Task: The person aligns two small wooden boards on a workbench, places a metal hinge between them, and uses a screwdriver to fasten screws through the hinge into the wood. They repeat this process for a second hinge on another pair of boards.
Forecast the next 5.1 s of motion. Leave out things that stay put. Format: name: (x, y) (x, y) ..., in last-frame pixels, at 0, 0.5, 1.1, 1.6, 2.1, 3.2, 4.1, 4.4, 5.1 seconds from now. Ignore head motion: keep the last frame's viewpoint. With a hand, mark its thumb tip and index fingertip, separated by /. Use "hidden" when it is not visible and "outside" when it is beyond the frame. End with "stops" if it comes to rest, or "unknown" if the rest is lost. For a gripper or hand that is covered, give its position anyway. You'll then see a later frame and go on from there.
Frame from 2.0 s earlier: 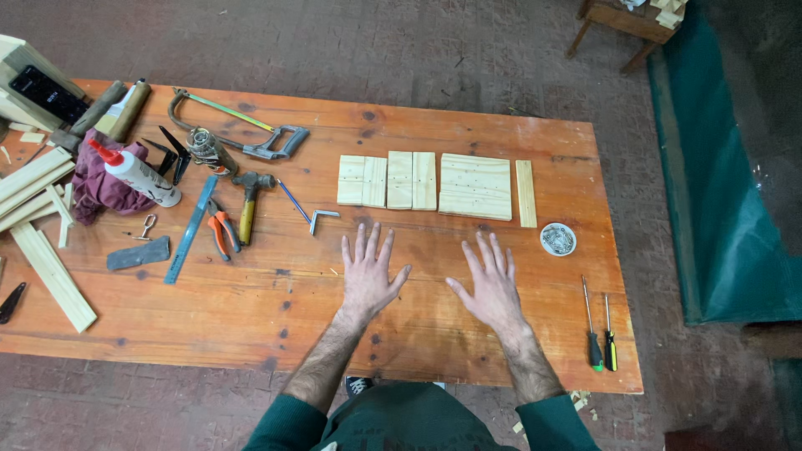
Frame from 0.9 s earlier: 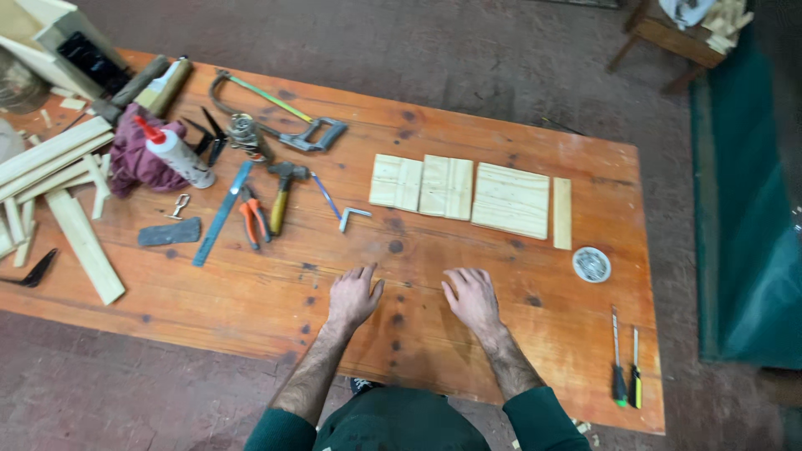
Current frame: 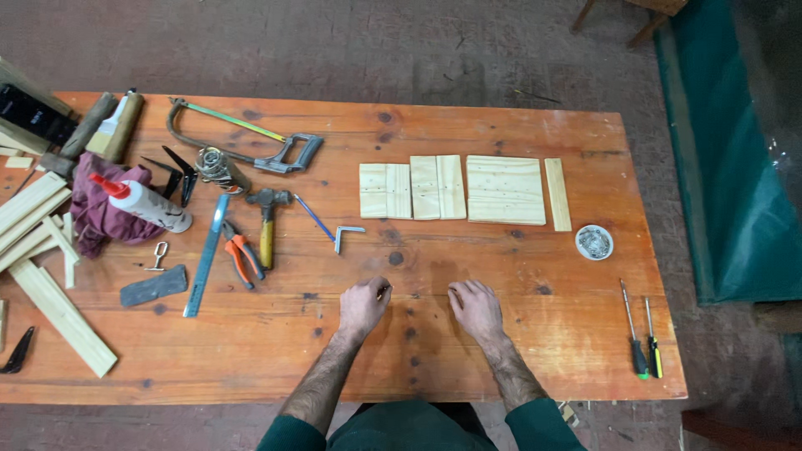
small pale wooden board with drilled holes: (425, 187) (425, 187) (425, 187) (425, 187) (425, 187) (427, 185) (430, 212) (430, 235) (433, 286)
small pale wooden board with drilled holes: (451, 187) (451, 187) (451, 187) (451, 187) (451, 187) (453, 182) (457, 210) (457, 234) (462, 287)
left hand: (389, 291)/(386, 288) (409, 256)/(405, 246) (452, 235)/(445, 217) (493, 227)/(473, 209) (486, 225)/(468, 207) (424, 228)/(410, 215) (425, 247)/(412, 236) (427, 268)/(415, 257) (423, 315)/(421, 303)
right hand: (450, 294)/(449, 287) (457, 246)/(460, 230) (480, 217)/(489, 197) (527, 219)/(546, 198) (530, 218)/(547, 198) (440, 224)/(436, 201) (443, 266)/(431, 238) (442, 295)/(431, 264) (443, 351)/(433, 317)

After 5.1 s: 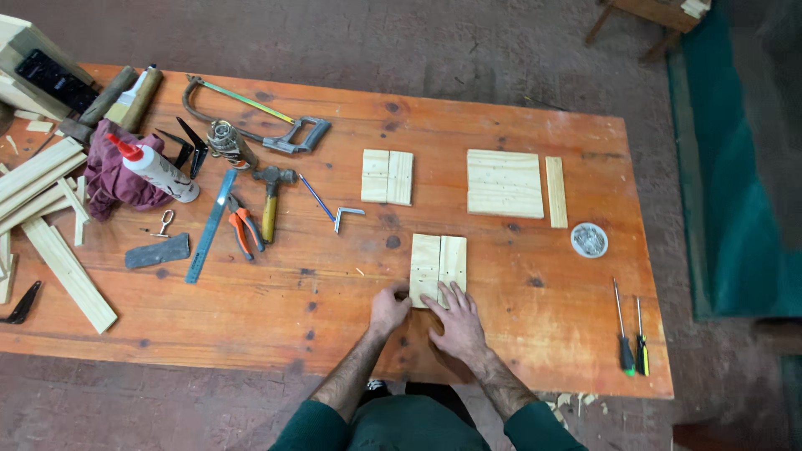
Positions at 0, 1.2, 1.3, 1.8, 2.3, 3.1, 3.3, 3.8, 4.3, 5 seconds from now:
small pale wooden board with drilled holes: (425, 269) (426, 290) (427, 288) (447, 282) (462, 273) (462, 275) (463, 274) (463, 274) stops
small pale wooden board with drilled holes: (452, 272) (455, 293) (456, 292) (476, 285) (490, 274) stops
left hand: (413, 298)/(412, 287) (420, 324)/(411, 302) (420, 324)/(412, 300) (442, 314)/(434, 293) (465, 314)/(447, 281) (462, 314)/(456, 292) (461, 314)/(456, 291) (461, 314)/(455, 291) (463, 316)/(454, 293) (453, 311)/(443, 290)
right hand: (429, 331)/(421, 297) (452, 335)/(473, 304) (447, 332)/(470, 299) (472, 325)/(489, 291) (486, 315)/(505, 274) (488, 315)/(495, 291) (488, 315)/(496, 291) (488, 315)/(496, 292) (489, 315)/(496, 292) (493, 310)/(502, 285)

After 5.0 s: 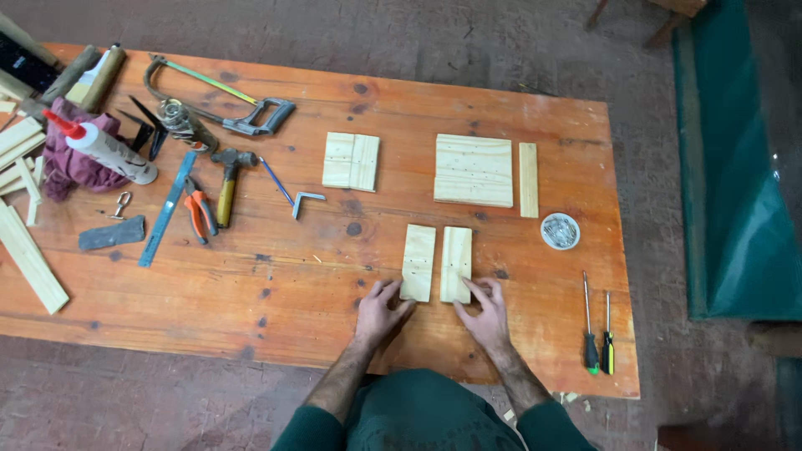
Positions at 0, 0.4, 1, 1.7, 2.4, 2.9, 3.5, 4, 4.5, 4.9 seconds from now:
metal L-shaped bracket (hinge): (302, 198) (302, 198) (301, 202) (348, 242) (414, 259) (410, 260) (414, 264) stops
left hand: (412, 302)/(403, 280) (314, 244)/(305, 233) (297, 223)/(290, 216) (342, 255)/(343, 253) (415, 259)/(419, 250) (408, 265)/(410, 258) (406, 268)/(406, 256) stops
right hand: (454, 302)/(464, 277) (409, 277)/(408, 261) (386, 280)/(382, 268) (427, 294)/(427, 276) (420, 281)/(420, 277) (436, 262)/(430, 252) (426, 268)/(424, 266) stops

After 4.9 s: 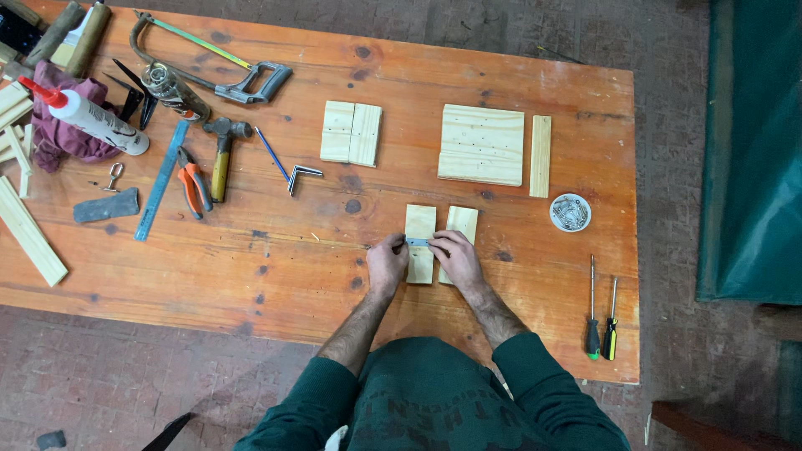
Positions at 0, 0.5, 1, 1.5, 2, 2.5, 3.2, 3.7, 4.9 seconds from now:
left hand: (408, 243)/(406, 236) (410, 246)/(408, 235) (411, 252)/(406, 233) (410, 252)/(403, 238) (416, 270)/(419, 266) (507, 264)/(508, 260) (552, 216)/(555, 208) (554, 215)/(555, 210) (453, 255)/(449, 245)
right hand: (429, 246)/(427, 243) (430, 246)/(428, 242) (430, 245)/(429, 235) (430, 247)/(433, 230) (437, 252)/(440, 232) (513, 266)/(518, 252) (575, 228)/(578, 219) (571, 224)/(570, 212) (460, 242)/(458, 235)

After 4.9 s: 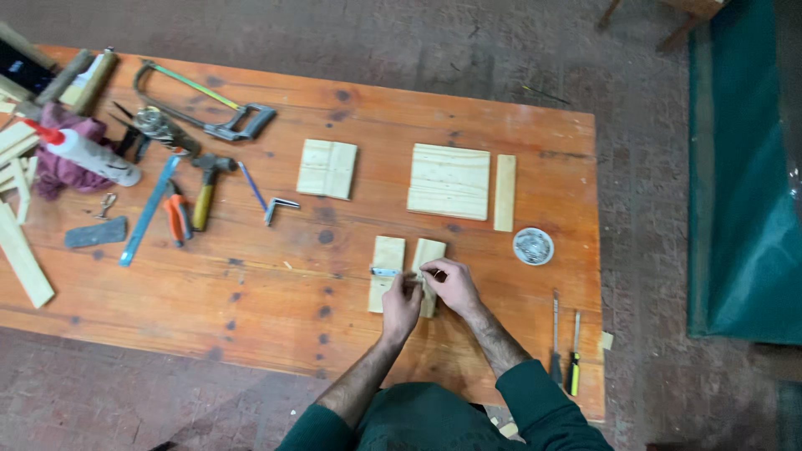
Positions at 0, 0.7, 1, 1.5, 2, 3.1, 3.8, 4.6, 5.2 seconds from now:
left hand: (417, 286)/(414, 276) (381, 276)/(380, 258) stops
right hand: (421, 273)/(419, 267) (383, 271)/(380, 255) (381, 272)/(378, 257) (378, 271)/(374, 265) (376, 274)/(375, 266) (371, 274)/(371, 266) (376, 273)/(373, 267) stops

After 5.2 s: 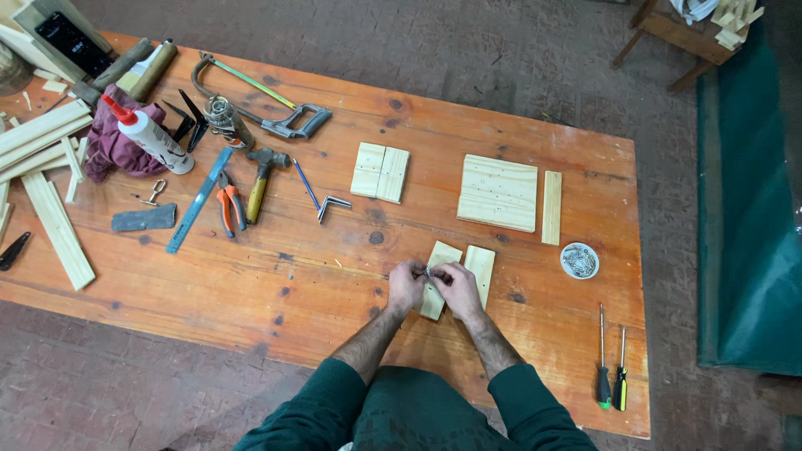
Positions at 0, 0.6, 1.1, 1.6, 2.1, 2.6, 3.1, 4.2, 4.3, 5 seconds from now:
right hand: (429, 278)/(429, 269) (430, 277)/(431, 270) (428, 278)/(429, 267) (433, 278)/(432, 269) (433, 275)/(432, 269) (430, 277)/(429, 271) (429, 276)/(428, 270) (430, 277)/(430, 269) (430, 277)/(431, 270) (457, 286)/(456, 276)

